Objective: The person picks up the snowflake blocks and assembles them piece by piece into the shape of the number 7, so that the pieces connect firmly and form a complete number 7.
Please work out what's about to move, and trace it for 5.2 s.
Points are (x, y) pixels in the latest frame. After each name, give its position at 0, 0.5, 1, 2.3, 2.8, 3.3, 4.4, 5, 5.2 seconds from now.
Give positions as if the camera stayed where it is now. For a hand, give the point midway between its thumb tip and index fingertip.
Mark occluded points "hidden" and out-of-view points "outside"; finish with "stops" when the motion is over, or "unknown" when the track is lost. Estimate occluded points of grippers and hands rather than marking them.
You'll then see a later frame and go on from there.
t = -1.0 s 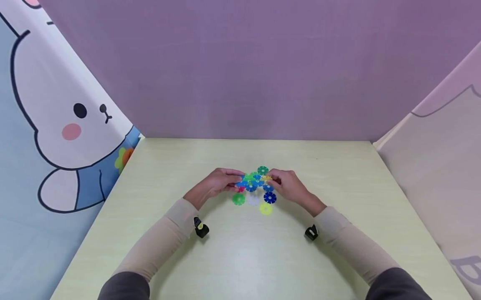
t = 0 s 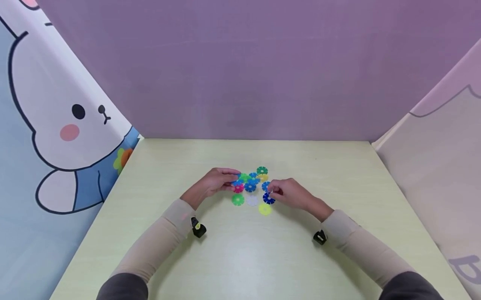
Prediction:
pale yellow snowflake block: (265, 209) (265, 209) (264, 207) (269, 198) (273, 186) (273, 180) stops
right hand: (268, 195) (263, 206) (263, 208) (269, 198) (271, 184) (274, 179) stops

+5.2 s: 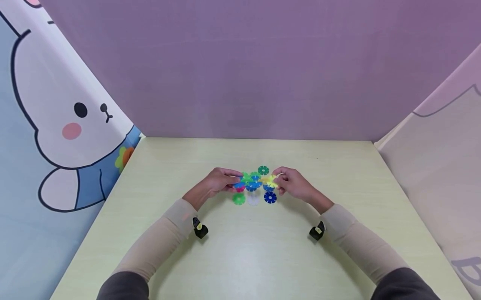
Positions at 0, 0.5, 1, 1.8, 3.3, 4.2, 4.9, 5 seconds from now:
blue snowflake block: (239, 184) (240, 184) (238, 186) (237, 198) (237, 213) stops
light green snowflake block: (247, 180) (248, 180) (247, 182) (244, 193) (241, 204) stops
blue snowflake block: (256, 178) (256, 178) (255, 180) (252, 188) (246, 195) stops
golden yellow snowflake block: (265, 179) (265, 179) (263, 179) (259, 184) (249, 188) (244, 188) stops
pale yellow snowflake block: (273, 181) (273, 180) (270, 180) (266, 182) (253, 180) (248, 182) stops
right hand: (272, 179) (272, 179) (270, 178) (267, 178) (264, 181) (267, 196) stops

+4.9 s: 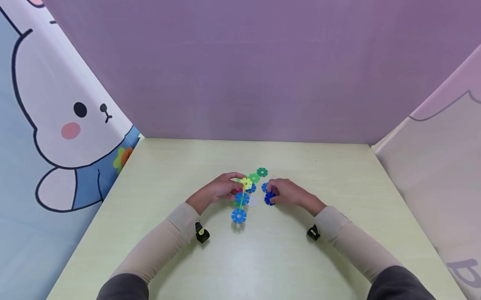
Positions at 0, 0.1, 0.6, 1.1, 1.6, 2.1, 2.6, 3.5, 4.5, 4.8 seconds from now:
dark blue snowflake block: (270, 199) (270, 199) (266, 192) (262, 186) (259, 185) (260, 182) (259, 182) (258, 183) stops
right hand: (268, 198) (269, 198) (268, 194) (262, 188) (259, 188) (258, 186) (256, 185) (264, 185) (267, 188) (268, 188)

